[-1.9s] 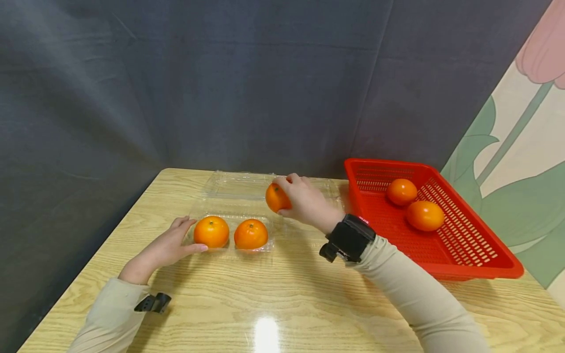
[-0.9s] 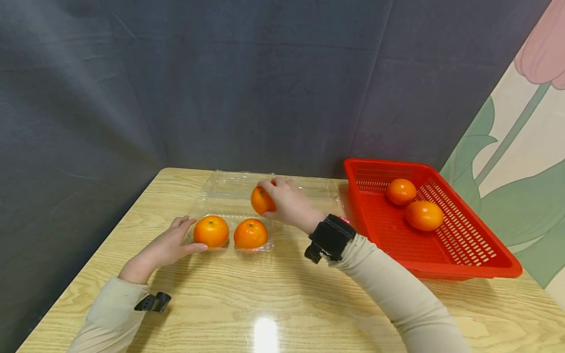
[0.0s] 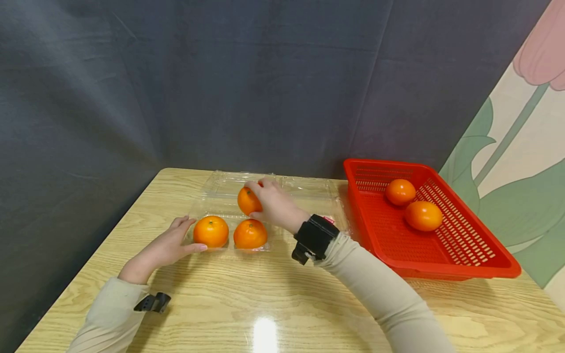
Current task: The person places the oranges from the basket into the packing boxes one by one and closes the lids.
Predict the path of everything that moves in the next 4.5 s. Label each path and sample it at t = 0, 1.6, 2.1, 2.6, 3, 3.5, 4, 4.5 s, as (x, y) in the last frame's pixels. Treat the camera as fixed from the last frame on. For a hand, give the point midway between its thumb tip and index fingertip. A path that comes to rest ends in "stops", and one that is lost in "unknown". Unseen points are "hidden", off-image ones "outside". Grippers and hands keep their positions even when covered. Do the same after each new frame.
orange: (251, 201) (235, 206) (234, 208) (234, 210) (232, 215) stops
right hand: (254, 202) (236, 205) (236, 207) (236, 209) (237, 211) (239, 211) (239, 210) (246, 206)

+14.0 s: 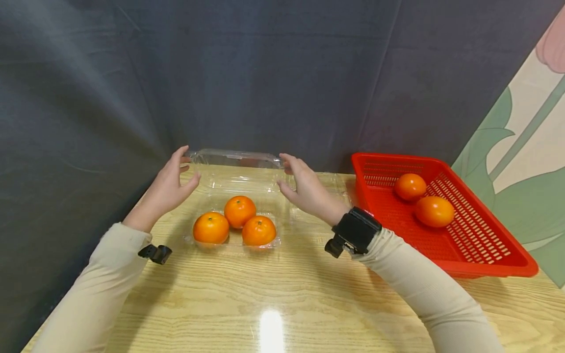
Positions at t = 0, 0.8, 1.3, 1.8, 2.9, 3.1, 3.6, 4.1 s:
clear plastic box with hinged lid: (237, 198) (235, 203) (235, 207) (234, 212) (235, 216) stops
left hand: (199, 161) (194, 174) (192, 179) (191, 191) (193, 216) (193, 220) (194, 229) (195, 236)
right hand: (285, 169) (285, 180) (284, 187) (283, 198) (282, 225) (283, 228) (283, 237) (281, 242)

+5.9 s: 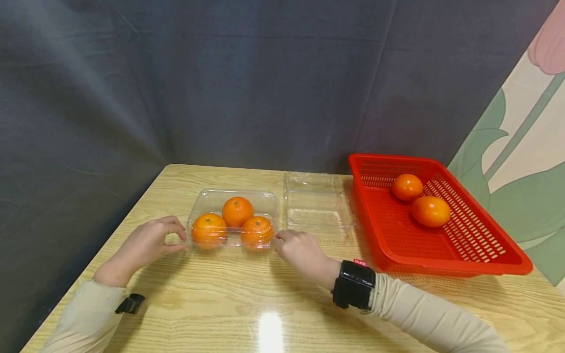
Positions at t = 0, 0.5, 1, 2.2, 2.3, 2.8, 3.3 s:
left hand: (192, 247) (192, 247) (192, 246) (192, 245) (192, 246) (201, 238) unknown

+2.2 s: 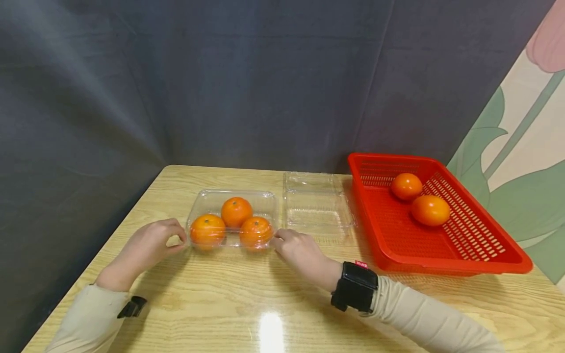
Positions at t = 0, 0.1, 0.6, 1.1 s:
left hand: (191, 246) (191, 247) (200, 238) unknown

